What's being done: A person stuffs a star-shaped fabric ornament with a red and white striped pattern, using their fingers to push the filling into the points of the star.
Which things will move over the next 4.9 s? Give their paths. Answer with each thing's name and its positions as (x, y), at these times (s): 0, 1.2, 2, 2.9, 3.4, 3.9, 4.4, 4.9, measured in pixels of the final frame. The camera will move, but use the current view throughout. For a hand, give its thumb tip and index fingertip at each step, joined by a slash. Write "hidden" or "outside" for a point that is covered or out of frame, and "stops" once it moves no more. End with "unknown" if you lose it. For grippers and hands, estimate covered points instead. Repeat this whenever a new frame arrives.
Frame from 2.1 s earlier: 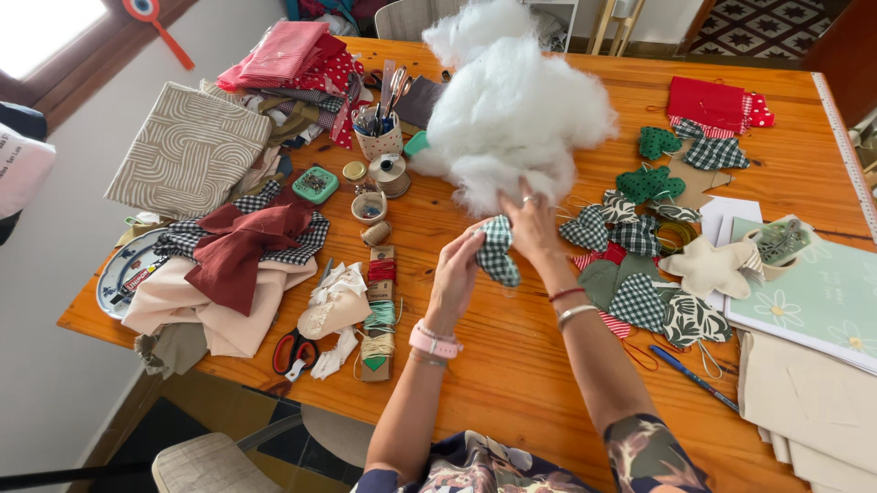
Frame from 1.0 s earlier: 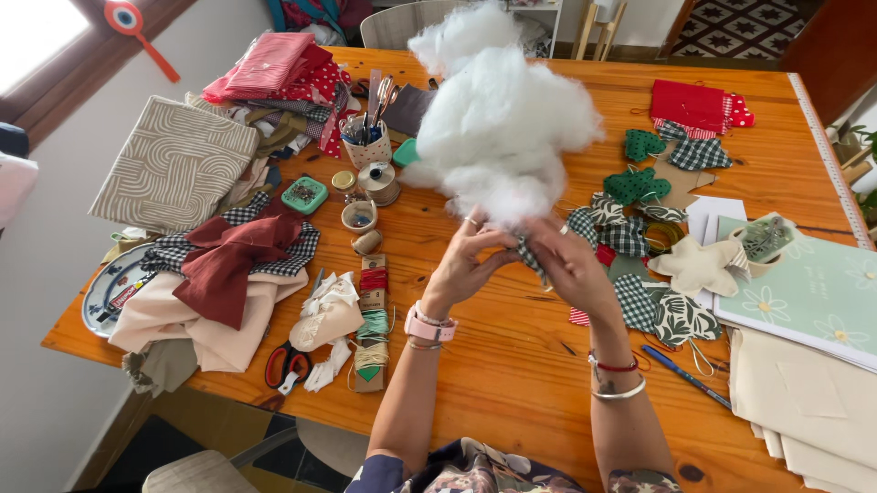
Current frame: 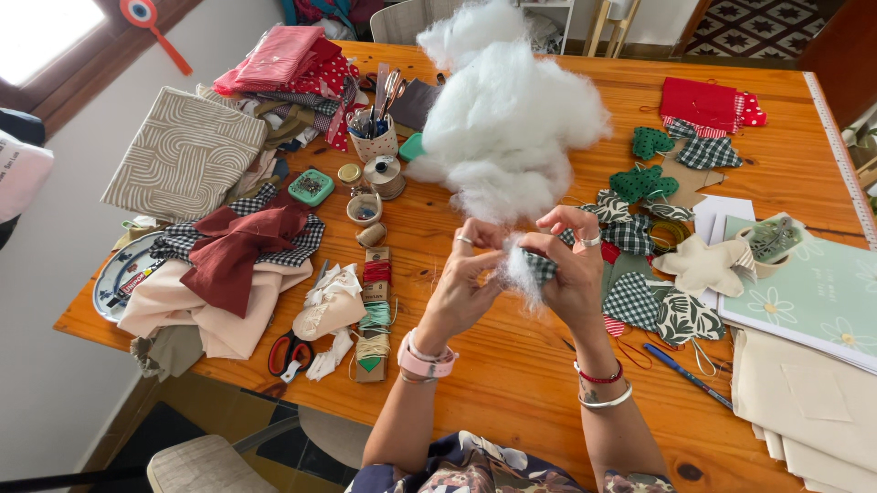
green and white gingham fabric ornament: (545, 259) (539, 264) (553, 273) (538, 271) (526, 263) (531, 263) (535, 270) (581, 220)
tuft of white stuffing: (518, 270) (520, 246) (531, 254) hidden hidden hidden hidden hidden
left hand: (511, 274)/(508, 275) (540, 281)/(522, 272) (546, 274)/(538, 281) (545, 270)/(525, 283) (528, 273)/(517, 263) (527, 291)/(504, 262) (519, 303)/(522, 273) (518, 290)/(524, 278)
right hand: (528, 240)/(517, 243) (532, 233)/(526, 240) (537, 227)/(535, 244) (536, 234)/(532, 247) (533, 234)/(529, 242) (539, 230)/(535, 245) (525, 244)/(528, 248) (614, 263)/(619, 255)

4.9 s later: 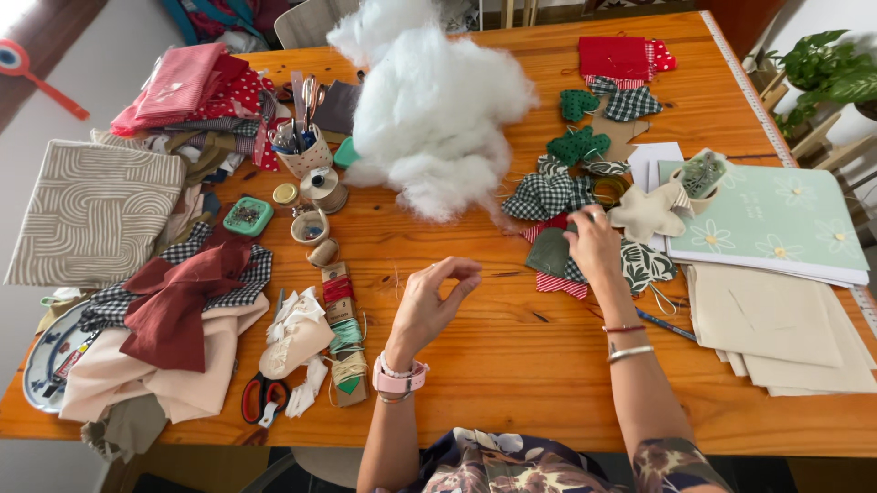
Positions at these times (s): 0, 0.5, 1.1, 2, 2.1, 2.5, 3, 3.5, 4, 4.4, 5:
plain olive green fabric ornament: (550, 252) (541, 251) (404, 283) (422, 258) (421, 260) (422, 264) (404, 255) (392, 276) (435, 244) (414, 261) (394, 302)
large tuft of white stuffing: hidden hidden hidden hidden hidden hidden hidden hidden (450, 185) (516, 123) (423, 214)
left hand: (478, 282)/(481, 270) (482, 287)/(487, 277) (468, 248)/(452, 231) (434, 244)/(432, 239) (435, 244)/(433, 239) (436, 245)/(436, 243) (433, 256)/(443, 251) (422, 262)/(426, 263) (455, 227)/(462, 218) (463, 239)/(467, 232) (441, 255)/(431, 249)
right hand: (565, 231)/(569, 223) (564, 245)/(560, 234) (488, 251)/(491, 220) (441, 248)/(437, 240) (443, 246)/(442, 235) (434, 249)/(443, 237) (446, 245)/(452, 236) (433, 213)/(425, 210) (461, 193)/(438, 190) (507, 161)/(509, 151) (447, 259)/(444, 239)

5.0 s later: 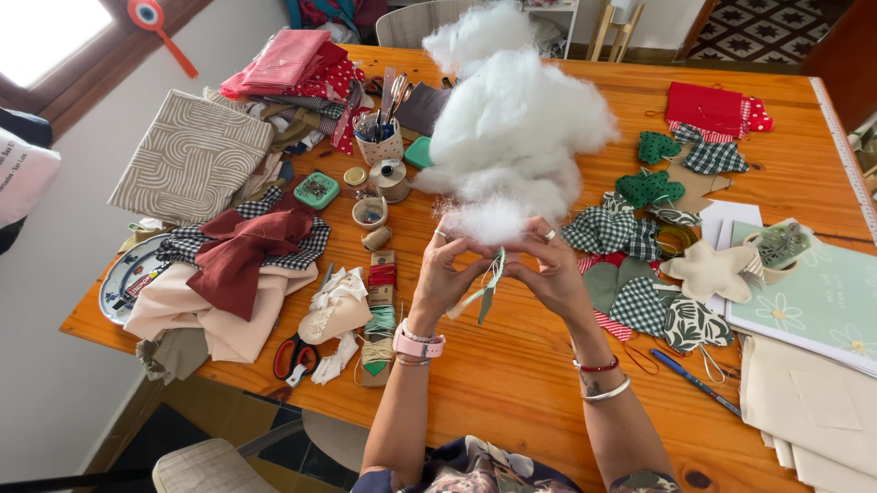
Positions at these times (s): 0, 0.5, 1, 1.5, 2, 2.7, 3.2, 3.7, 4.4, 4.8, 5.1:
plain olive green fabric ornament: (491, 285) (496, 290) (505, 307) (496, 310) (485, 299) (528, 281) (531, 284) (548, 273) (535, 267) (540, 267) (545, 282)
large tuft of white stuffing: (488, 220) (495, 226) (488, 235) (482, 237) (494, 231) (502, 234) (503, 247) (512, 269) (504, 268) (520, 261) (525, 289)
left hand: (496, 264)/(488, 256) (496, 267)/(489, 260) (498, 280)/(488, 272) (494, 283)/(486, 269) (497, 272)/(495, 271) (512, 275)/(503, 252) (512, 273)/(495, 276) (536, 286)/(527, 280) (530, 286)/(505, 259) (533, 270)/(525, 263) (554, 294)/(538, 298)
right hand: (501, 269)/(503, 249) (510, 265)/(511, 254) (504, 279)/(509, 269) (503, 278)/(504, 272) (507, 276)/(512, 267) (518, 254)/(524, 253) (511, 257)/(523, 252) (518, 258)/(526, 251) (558, 236)/(528, 238) (547, 236)/(538, 248) (532, 240)/(526, 248)

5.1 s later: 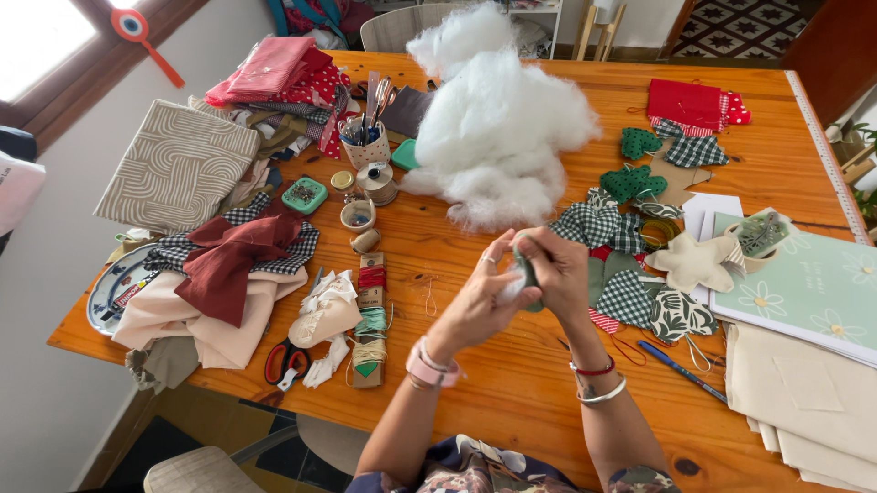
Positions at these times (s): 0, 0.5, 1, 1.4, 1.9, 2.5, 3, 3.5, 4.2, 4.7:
plain olive green fabric ornament: (529, 278) (520, 264) (517, 266) (518, 261) (517, 266) (519, 275) (524, 281) (520, 267) (520, 269) (529, 275)
large tuft of white stuffing: (510, 286) (505, 257) (490, 257) (496, 250) hidden hidden hidden hidden hidden hidden
left hand: (538, 290)/(523, 294) (522, 278)/(504, 262) (517, 281)/(503, 297) (523, 284)/(508, 275) (530, 284)/(512, 278) (538, 298)/(522, 289) (528, 307)/(510, 316) (521, 277)/(505, 273) (505, 261)/(496, 255) (524, 284)/(518, 284)

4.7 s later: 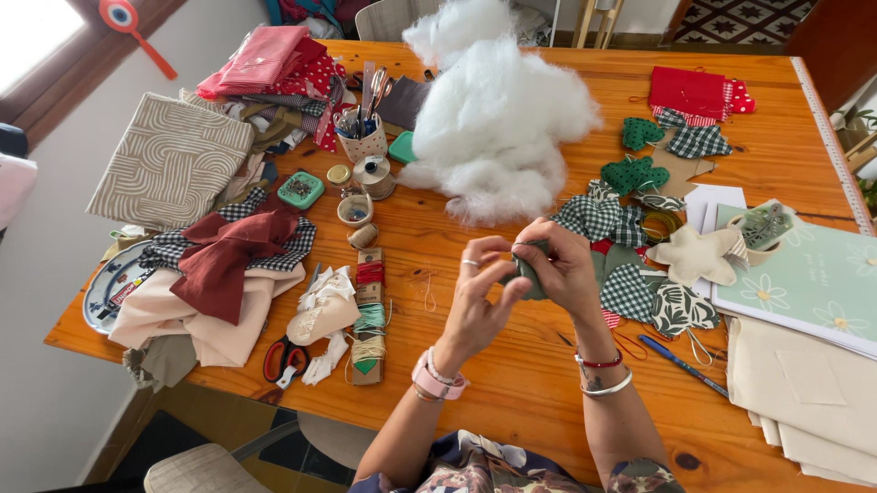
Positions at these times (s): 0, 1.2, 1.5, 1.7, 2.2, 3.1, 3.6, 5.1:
plain olive green fabric ornament: (530, 270) (520, 234) (512, 227) (515, 248) (512, 271) (515, 254) (512, 258) (521, 265)
tuft of white stuffing: hidden hidden (509, 257) (579, 203) (505, 229) (494, 237) hidden hidden
left hand: (526, 279)/(519, 279) (515, 215)/(514, 224) (507, 215)/(508, 224) (507, 236)/(512, 234) (506, 249)/(499, 245) (501, 248)/(498, 253) (508, 273)/(508, 279) (509, 263)/(510, 271)
right hand: (513, 244)/(514, 247) (493, 231)/(498, 218) (518, 248)/(507, 244) (587, 206)/(585, 216) (515, 254)/(514, 242) (508, 237)/(504, 236) (512, 229)/(504, 238) (514, 233)/(513, 238)

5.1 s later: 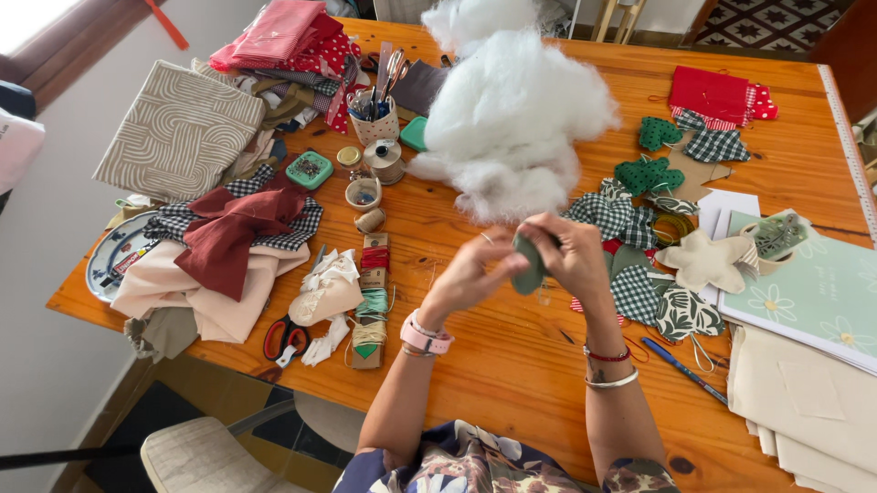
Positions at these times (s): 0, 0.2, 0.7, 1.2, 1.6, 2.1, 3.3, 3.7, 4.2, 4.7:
plain olive green fabric ornament: (529, 262) (557, 240) (488, 228) (494, 236) (505, 238) (513, 252) (521, 239) (513, 244) (510, 243) (511, 250)
tuft of white stuffing: hidden hidden (489, 170) (423, 162) (495, 206) (504, 227) hidden hidden hidden hidden
left hand: (516, 259)/(517, 267) (500, 194)/(482, 159) (499, 172)/(492, 178) (427, 168)/(427, 170) (507, 234)/(494, 225) (513, 248)/(497, 248) (523, 255)/(506, 239) (525, 242)/(491, 217) (513, 244)/(509, 246) (522, 244)/(506, 238)
right hand: (524, 229)/(522, 233) (562, 208)/(559, 213) (477, 205)/(478, 201) (489, 214)/(488, 213) (516, 206)/(511, 213) (512, 213)/(512, 221) (517, 210)/(518, 221) stops

